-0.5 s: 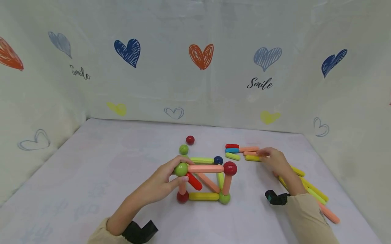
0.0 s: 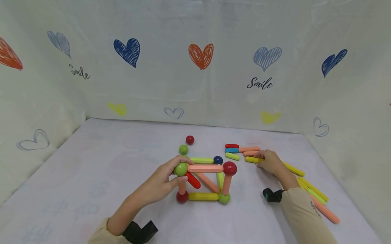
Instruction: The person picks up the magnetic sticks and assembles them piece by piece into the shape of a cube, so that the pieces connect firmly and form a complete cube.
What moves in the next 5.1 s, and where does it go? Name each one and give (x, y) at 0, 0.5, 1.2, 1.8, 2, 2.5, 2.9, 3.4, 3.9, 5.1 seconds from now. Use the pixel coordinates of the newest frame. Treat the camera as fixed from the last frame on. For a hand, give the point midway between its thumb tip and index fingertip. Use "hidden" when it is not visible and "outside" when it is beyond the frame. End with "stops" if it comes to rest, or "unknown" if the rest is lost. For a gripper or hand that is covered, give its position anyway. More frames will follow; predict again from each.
yellow magnetic stick: (256, 160) (257, 159) (244, 180) (212, 199) (213, 200) (217, 198) (213, 194) stops
left hand: (189, 174) (189, 174) (190, 174) (190, 174) (190, 175) (190, 175) (190, 175) (188, 179) (190, 179) (182, 199)
right hand: (255, 162) (254, 161) (238, 185) (207, 204) (207, 205) (218, 209) (211, 201) (206, 197) (207, 196) (221, 198)

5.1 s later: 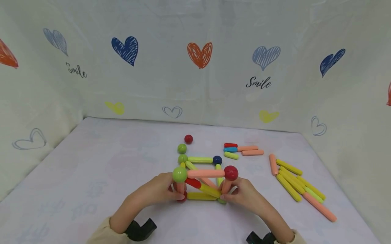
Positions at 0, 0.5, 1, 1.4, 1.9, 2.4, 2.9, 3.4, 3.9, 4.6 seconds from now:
magnetic stick-and-ball cube frame: (204, 180) (205, 181) (205, 178) (205, 178) (206, 178) (206, 176) (202, 170) stops
short red magnetic stick: (193, 182) (193, 179) (188, 170) (187, 167) (187, 166) (188, 160) hidden hidden hidden hidden
yellow magnetic stick: (210, 191) (210, 192) (200, 189) (196, 186) (196, 185) (194, 179) hidden hidden hidden hidden
left hand: (180, 198) (182, 194) (180, 179) (177, 176) (208, 203) (202, 201) (186, 186) (183, 187) (182, 184) (187, 171)
right hand: (219, 197) (218, 202) (206, 210) (208, 210) (229, 189) (228, 195) (219, 191) (219, 190) (263, 180) (292, 198)

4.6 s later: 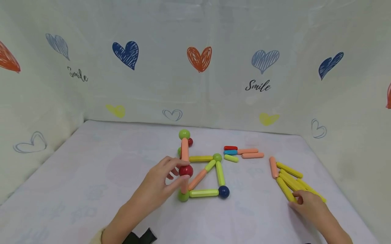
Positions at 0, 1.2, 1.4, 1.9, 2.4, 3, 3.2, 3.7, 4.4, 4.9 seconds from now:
yellow magnetic stick: (287, 190) (219, 169) (211, 169) stops
red magnetic ball: (190, 142) (190, 142) (190, 142) (190, 142) (190, 142) (190, 142) (189, 142) (197, 141) (233, 162) (232, 170)
left hand: (187, 175) (186, 174) (185, 174) (185, 174) (185, 174) (185, 174) (185, 174) (185, 174) (188, 170) (194, 171)
right hand: (292, 202) (228, 173) (220, 171) (216, 172) (217, 157) (189, 141) (185, 144) (193, 143) (231, 163) (231, 172)

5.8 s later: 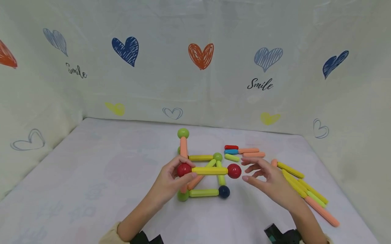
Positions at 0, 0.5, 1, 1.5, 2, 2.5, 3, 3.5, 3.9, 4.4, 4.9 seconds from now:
yellow magnetic stick: (210, 171) (210, 171) (209, 171) (209, 170) (209, 170) (209, 170) (209, 170) (209, 169) (204, 165) stops
red magnetic ball: (234, 171) (234, 172) (236, 172) (236, 171) (236, 170) (236, 170) (236, 171) (235, 169) (229, 165) stops
yellow magnetic stick: (291, 170) (291, 170) (292, 171) (295, 173) (292, 159) (240, 178) (231, 182) (230, 181) (225, 179) stops
left hand: (194, 171) (194, 171) (194, 170) (194, 171) (193, 171) (193, 171) (193, 171) (191, 173) (182, 167) stops
right hand: (242, 168) (289, 163) (295, 174) (299, 176) (289, 162) (235, 179) (225, 185) (223, 184) (220, 180) (235, 177) (236, 163)

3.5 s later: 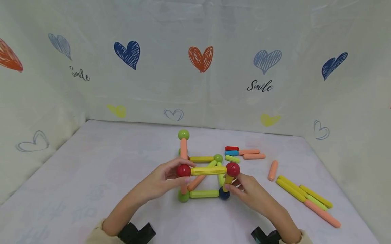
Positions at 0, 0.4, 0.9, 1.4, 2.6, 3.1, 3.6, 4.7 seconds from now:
red magnetic ball: (233, 169) (227, 166) stops
short lime-green magnetic stick: (232, 159) (232, 159) (232, 159) (233, 158) (217, 178) (191, 177) stops
left hand: (191, 174) (182, 168) stops
right hand: (223, 185) (220, 181) (235, 178) (236, 164) (219, 182) (191, 183) (196, 183) (270, 160)

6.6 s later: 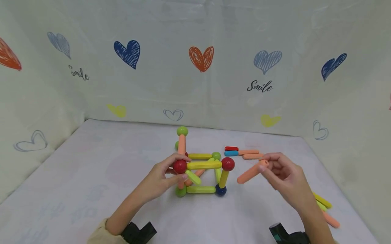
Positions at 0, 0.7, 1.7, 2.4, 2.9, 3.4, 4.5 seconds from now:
salmon-pink magnetic stick: (252, 172) (213, 187) (206, 184) (209, 191) (210, 200) (212, 190) (209, 188)
right hand: (259, 166) (210, 192) (200, 188) (206, 194) (212, 202) (215, 196) (208, 193)

